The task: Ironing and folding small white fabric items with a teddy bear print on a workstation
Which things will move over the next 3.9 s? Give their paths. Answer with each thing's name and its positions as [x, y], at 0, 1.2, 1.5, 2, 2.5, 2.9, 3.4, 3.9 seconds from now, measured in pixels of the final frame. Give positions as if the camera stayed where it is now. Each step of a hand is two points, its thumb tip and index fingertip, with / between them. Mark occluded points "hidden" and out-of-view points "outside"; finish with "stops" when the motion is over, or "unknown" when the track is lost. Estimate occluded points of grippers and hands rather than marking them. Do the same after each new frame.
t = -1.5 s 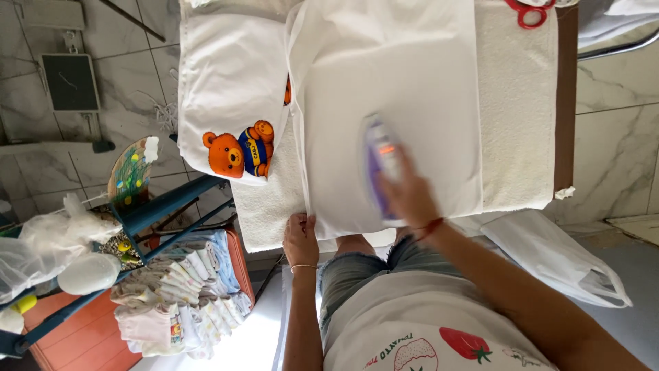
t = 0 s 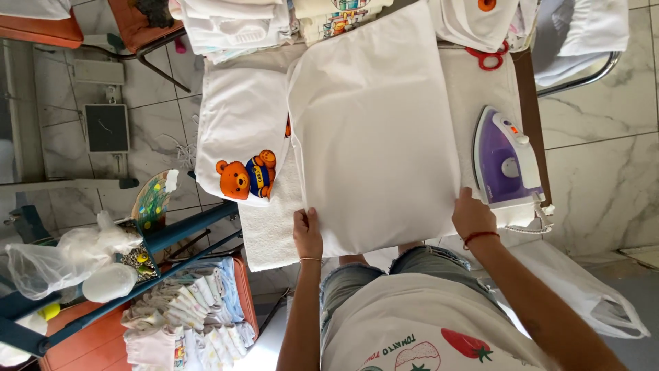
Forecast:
purple and white steam iron: [507, 160] [502, 169] [433, 192] [421, 192] [407, 137] [372, 165] [444, 129] [330, 151]
white cloth with teddy bear in red and white shirt: [373, 134] [381, 176] [384, 179] [376, 171] [373, 174] [374, 174] [368, 178] [367, 182]
left hand: [311, 209]/[311, 223] [319, 263]/[314, 264] [324, 253]/[320, 265] [324, 231]/[321, 229] [323, 165]/[314, 171] [304, 153]/[292, 159] [307, 232]/[308, 237] [302, 236]/[302, 243]
right hand: [460, 201]/[465, 200] [489, 158]/[506, 141] [410, 196]/[407, 177] [402, 206]/[394, 181] [384, 146]/[386, 121] [355, 181]/[351, 158] [425, 131]/[427, 105] [319, 158]/[311, 137]

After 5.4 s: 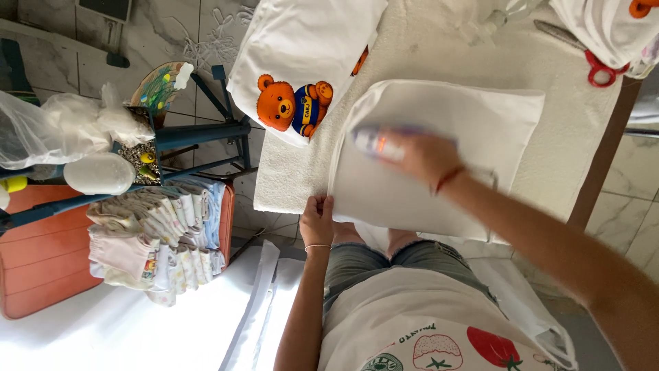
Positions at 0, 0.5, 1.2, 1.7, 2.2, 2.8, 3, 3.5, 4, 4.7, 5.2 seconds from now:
purple and white steam iron: [399, 146] [391, 199] [499, 121] [454, 115] [489, 174] [488, 138] [476, 149] [420, 172] [551, 184] [574, 172] [574, 172]
white cloth with teddy bear in red and white shirt: [430, 160] [433, 158] [431, 160] [428, 163] [431, 161] [433, 161] [433, 159] [430, 163] [437, 162] [435, 176] [549, 129]
left hand: [330, 197]/[327, 201] [332, 197]/[328, 200] [334, 197]/[329, 201] [333, 197]/[327, 201] [335, 198]/[329, 202] [334, 197]/[328, 201] [335, 197]/[329, 201] [334, 198]/[328, 202] [343, 202]/[335, 205] [358, 219]/[341, 237] [374, 61]/[362, 37]
right hand: [381, 161]/[383, 133] [373, 206]/[377, 176] [495, 124]/[498, 93] [443, 118]/[447, 88] [487, 169]/[502, 149] [483, 133]/[500, 113] [479, 133]/[497, 119] [419, 164]/[433, 142] [573, 166]/[591, 163] [488, 244]/[494, 241] outside

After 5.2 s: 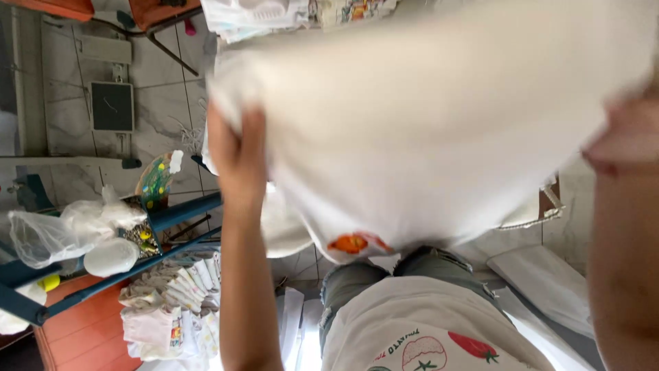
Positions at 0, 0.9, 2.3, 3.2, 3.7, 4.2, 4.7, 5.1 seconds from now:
purple and white steam iron: [515, 147] [515, 147] [416, 179] [388, 161] [354, 188] [348, 189] [414, 117] [395, 183]
white cloth with teddy bear in red and white shirt: [422, 124] [391, 136] [383, 140] [381, 134] [383, 137] [383, 129] stops
left hand: [257, 118]/[243, 105] [348, 237]/[342, 227] [317, 243]/[320, 248] [311, 239]/[310, 241] stops
right hand: [620, 143]/[605, 134] [470, 210]/[477, 211] [410, 194]/[404, 166] [378, 173]/[380, 151] [346, 207]/[333, 184] [337, 206]/[330, 182] [402, 114]/[404, 91] [393, 196]/[391, 169]

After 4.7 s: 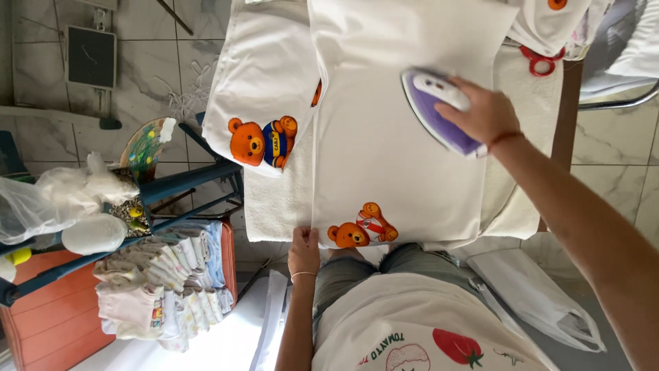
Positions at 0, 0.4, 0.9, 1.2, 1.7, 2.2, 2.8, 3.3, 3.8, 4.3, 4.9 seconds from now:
purple and white steam iron: [443, 111] [414, 179] [479, 189] [481, 124] [477, 174] [421, 160] [402, 167] [370, 154] [484, 170] [547, 168] [547, 168]
white cloth with teddy bear in red and white shirt: [402, 124] [402, 122] [403, 121] [403, 121] [403, 120] [403, 118] [403, 117] [401, 117] [398, 121] [405, 120] [411, 135]
left hand: [315, 230]/[312, 234] [318, 228]/[313, 231] [317, 226]/[313, 230] [320, 226]/[314, 231] [319, 226]/[316, 232] [319, 225]/[315, 230] [319, 225]/[315, 230] [318, 225]/[314, 229] [319, 226]/[315, 230] [330, 236]/[319, 234] [323, 234]/[321, 232]
right hand: [436, 107]/[440, 82] [413, 194]/[414, 165] [483, 182]/[503, 171] [485, 114]/[506, 106] [486, 166]/[497, 155] [418, 152]/[434, 138] [396, 163]/[411, 144] [354, 157]/[368, 133] [479, 165]/[498, 148] [547, 171]/[575, 157] [486, 228]/[491, 221]

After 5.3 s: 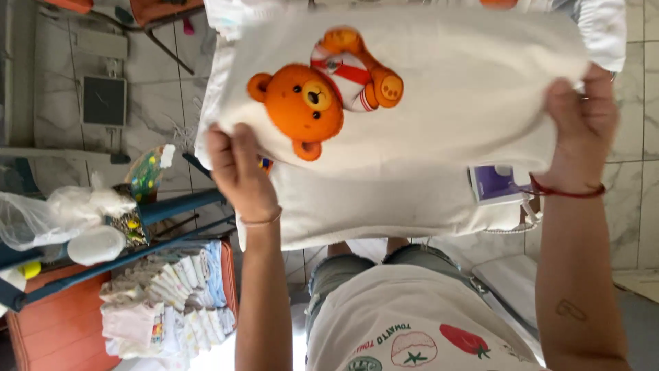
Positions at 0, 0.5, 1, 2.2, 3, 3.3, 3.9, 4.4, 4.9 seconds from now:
purple and white steam iron: [499, 181] [499, 181] [499, 181] [499, 181] [393, 175] [399, 178] [414, 208] [367, 208] [377, 145]
white cloth with teddy bear in red and white shirt: [396, 118] [369, 129] [374, 137] [372, 139] [371, 141] [373, 142] [368, 139] [369, 139] [365, 143]
left hand: [241, 131]/[245, 152] [311, 207]/[310, 214] [318, 227]/[303, 224] [412, 205]/[411, 209] [315, 218]/[303, 220] [310, 219]/[305, 221] [312, 221]/[307, 224] [309, 221]/[304, 230] [306, 222]/[303, 234]
right hand: [550, 92]/[562, 74] [434, 189]/[447, 181] [447, 214]/[456, 198] [508, 161]/[528, 145] [392, 185]/[387, 163] [385, 192]/[388, 174] [404, 228]/[387, 211] [356, 225]/[348, 200] [367, 148]/[371, 122]

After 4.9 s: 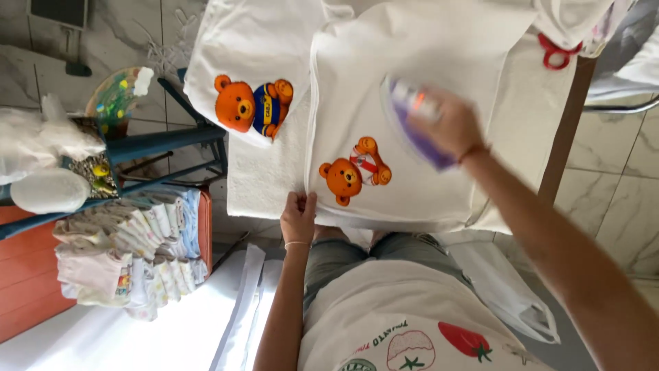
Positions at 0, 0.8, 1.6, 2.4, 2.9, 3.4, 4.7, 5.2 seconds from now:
purple and white steam iron: [420, 122] [393, 196] [344, 147] [350, 166] [474, 171] [446, 182] [426, 163] [432, 191]
white cloth with teddy bear in red and white shirt: [404, 115] [411, 111] [417, 97] [422, 96] stops
left hand: [314, 194]/[307, 205] [310, 184]/[305, 188] [310, 115]/[308, 110] [274, 165]/[274, 174] [275, 163]/[275, 180] [272, 166]/[273, 178] stops
right hand: [408, 123]/[419, 91] [382, 221]/[363, 194] [331, 135]/[348, 111] [331, 167]/[348, 141] [488, 159]/[502, 152] [452, 172]/[464, 153] [423, 147]/[437, 132] [429, 184]/[444, 157]

